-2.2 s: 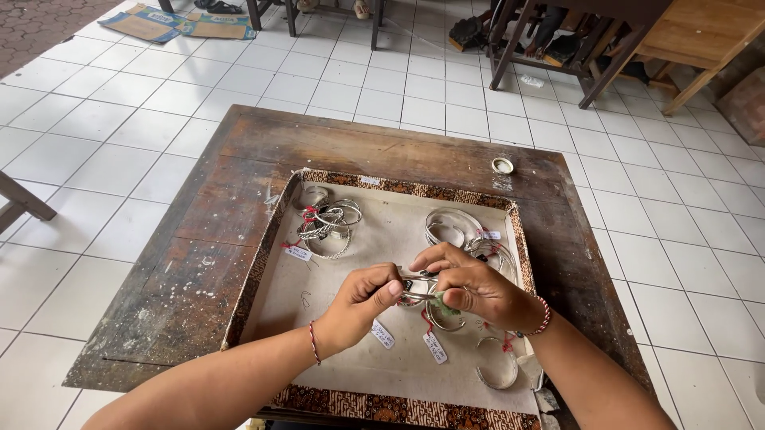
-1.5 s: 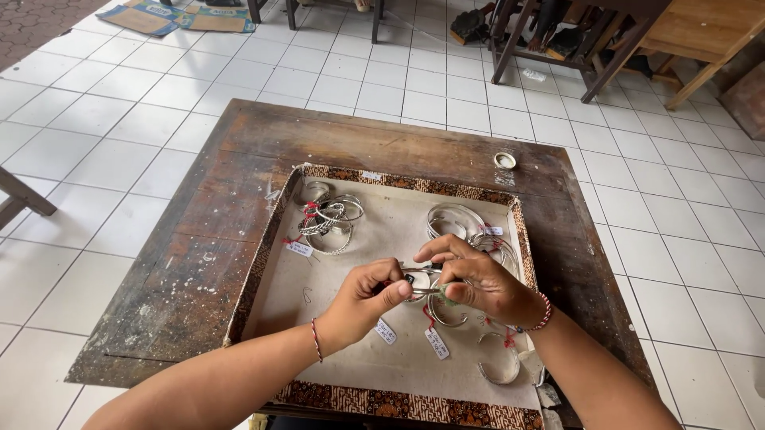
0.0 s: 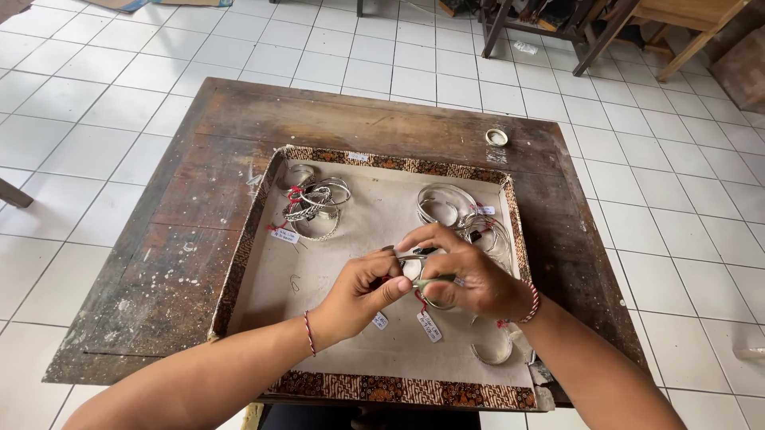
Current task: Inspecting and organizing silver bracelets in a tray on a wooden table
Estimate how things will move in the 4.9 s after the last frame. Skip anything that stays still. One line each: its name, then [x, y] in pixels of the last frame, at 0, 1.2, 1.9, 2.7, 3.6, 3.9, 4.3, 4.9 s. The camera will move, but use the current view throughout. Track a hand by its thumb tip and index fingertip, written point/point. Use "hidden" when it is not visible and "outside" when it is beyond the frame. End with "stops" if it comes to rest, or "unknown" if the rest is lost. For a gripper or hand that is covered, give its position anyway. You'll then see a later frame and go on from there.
small green polishing cloth: [428, 284] [440, 286] [446, 285] [429, 285] [418, 286] [430, 273] [433, 281] [425, 284]
left hand: [409, 278]/[390, 295] [395, 268]/[379, 289] [391, 266]/[374, 288] [399, 277]/[381, 296] [414, 291]/[416, 288] [403, 276]/[407, 279] [406, 281]/[395, 297] [413, 286]/[415, 296]
right hand: [425, 294]/[431, 296] [440, 283]/[441, 292] [447, 277]/[448, 288] [438, 282]/[432, 291] [419, 293]/[410, 279] [441, 275]/[443, 286] [446, 277]/[436, 290] [433, 285]/[434, 297]

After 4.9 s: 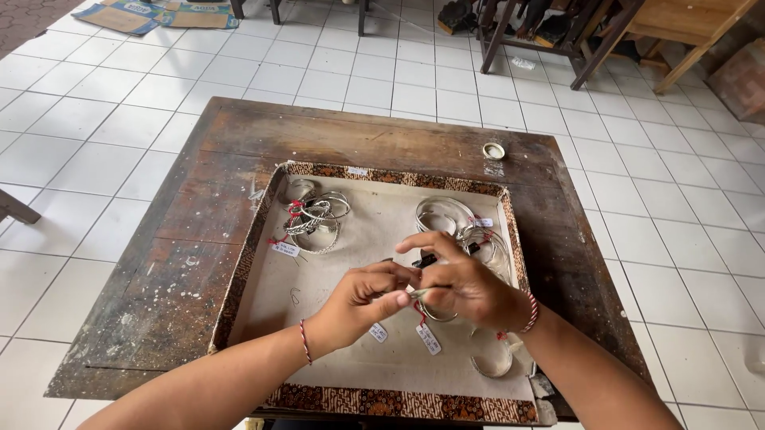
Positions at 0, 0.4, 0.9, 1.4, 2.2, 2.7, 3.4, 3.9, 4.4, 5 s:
silver bangle: [415, 290] [412, 283] [411, 290] [418, 288] [414, 285] [412, 289] [410, 275] [409, 285] [413, 283] [415, 284]
small green polishing cloth: [421, 294] [435, 287] [428, 288] [427, 292] [436, 279] [435, 283] [433, 279] [428, 283] [431, 283] [437, 281]
left hand: [409, 296]/[412, 306] [395, 276]/[393, 302] [400, 285]/[383, 307] [412, 293]/[387, 312] [400, 282]/[393, 305] [399, 279]/[394, 308] [388, 270]/[390, 302] [394, 279]/[378, 305] [400, 280]/[390, 311] [406, 284]/[387, 317]
right hand: [428, 295]/[430, 308] [439, 282]/[439, 293] [434, 291]/[436, 297] [426, 294]/[434, 299] [440, 279]/[439, 287] [438, 281]/[439, 291] [438, 272]/[437, 284] [432, 286]/[432, 289] [434, 288]/[435, 294] [444, 279]/[441, 292]

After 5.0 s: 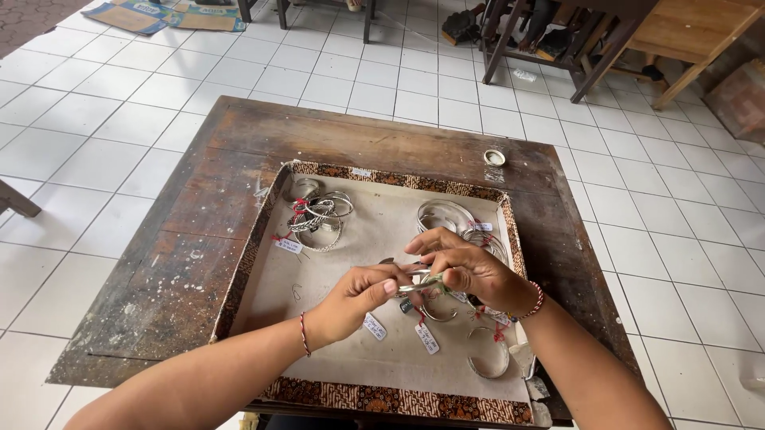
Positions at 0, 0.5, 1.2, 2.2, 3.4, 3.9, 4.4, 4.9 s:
silver bangle: [415, 282] [413, 285] [411, 267] [415, 283] [416, 277] [410, 268] [410, 266] [410, 276]
small green polishing cloth: [436, 279] [443, 286] [428, 273] [422, 288] [435, 285] [448, 271] stops
left hand: [407, 281]/[387, 313] [404, 279]/[379, 315] [389, 258]/[390, 255] [410, 285]/[400, 291] [400, 278]/[401, 270] [410, 273]/[422, 275] [412, 277]/[403, 287] [410, 292]/[402, 305]
right hand: [443, 278]/[440, 291] [445, 283]/[441, 296] [434, 271]/[435, 278] [418, 296]/[425, 300] [437, 281]/[432, 292] [455, 266]/[440, 290] [450, 240]/[437, 270] [426, 281]/[430, 300]

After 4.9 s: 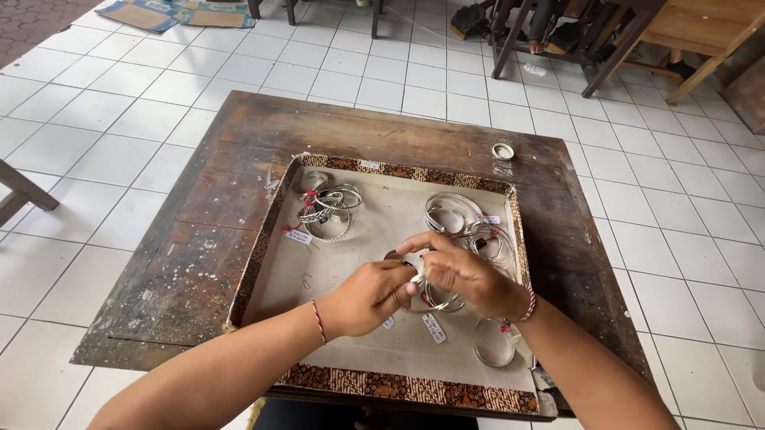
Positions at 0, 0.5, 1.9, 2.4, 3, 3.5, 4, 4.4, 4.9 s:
left hand: [415, 283]/[407, 296] [395, 263]/[399, 283] [404, 278]/[400, 278] [398, 272]/[401, 279] [413, 282]/[405, 282] [411, 279]/[407, 280] [411, 283]/[406, 284] [397, 268]/[395, 273] [406, 280]/[403, 281]
right hand: [430, 271]/[434, 291] [464, 245]/[432, 261] [433, 276]/[443, 290] [448, 264]/[453, 286] [428, 278]/[429, 280] [417, 280]/[428, 285] [426, 283]/[440, 294] [437, 269]/[448, 286] [439, 287]/[445, 298]

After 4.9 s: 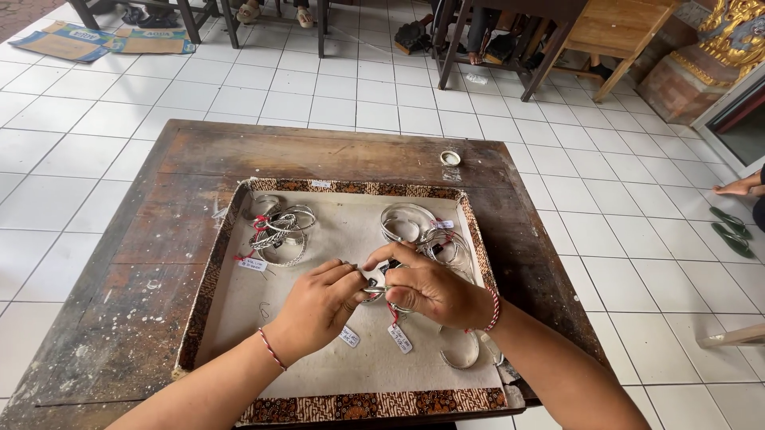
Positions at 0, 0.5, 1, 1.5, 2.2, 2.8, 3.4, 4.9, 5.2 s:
small green polishing cloth: hidden hidden hidden hidden [394, 265] [406, 245] [409, 252] [382, 282] [386, 293]
left hand: [364, 292]/[361, 293] [372, 301]/[365, 295] [360, 284]/[357, 279] [347, 272]/[353, 274] [350, 269]/[353, 282] [346, 256]/[347, 283] [355, 267]/[351, 294] [361, 273]/[376, 262] [372, 285]/[376, 277]
right hand: [393, 295]/[403, 305] [372, 298]/[391, 308] [377, 285]/[391, 298] [403, 263]/[408, 286] [397, 267]/[397, 280] [409, 248]/[408, 238] [417, 236]/[416, 232] [380, 279]/[383, 279] [386, 275]/[388, 292]

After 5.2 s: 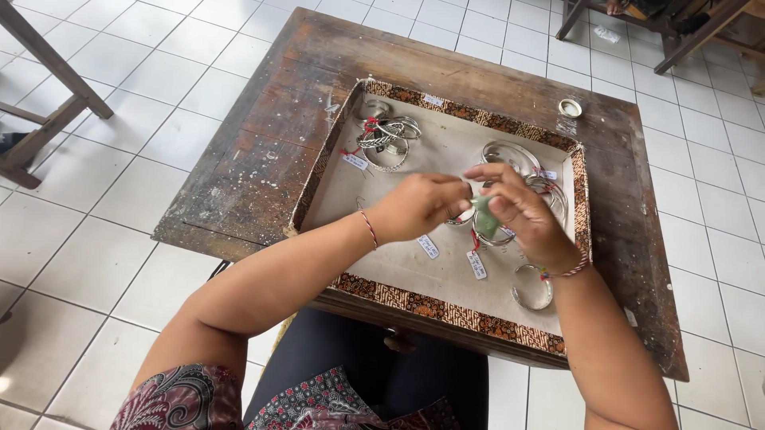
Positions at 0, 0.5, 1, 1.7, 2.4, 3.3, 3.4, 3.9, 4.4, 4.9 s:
silver bangle: [473, 199] [474, 195] [471, 194] [472, 194] [467, 187] [460, 188] [463, 191] [464, 193] [467, 188] [470, 193]
small green polishing cloth: [485, 215] [498, 218] [489, 219] [471, 219] [479, 206] [472, 215] [473, 216] [472, 220] [468, 218] [461, 227]
left hand: [468, 206]/[472, 201] [462, 192]/[460, 188] [458, 183]/[455, 191] [469, 192]/[452, 208] [450, 166]/[442, 190] [451, 168]/[432, 191] [454, 171]/[434, 194] [458, 176]/[438, 198] [464, 184]/[443, 202] [473, 198]/[448, 210]
right hand: [494, 196]/[484, 216] [505, 202]/[497, 227] [493, 199]/[486, 218] [471, 205]/[474, 216] [490, 195]/[484, 197] [480, 200]/[480, 210] [482, 202]/[481, 210] [476, 203]/[476, 211] [472, 200]/[475, 211] [462, 210]/[461, 212]

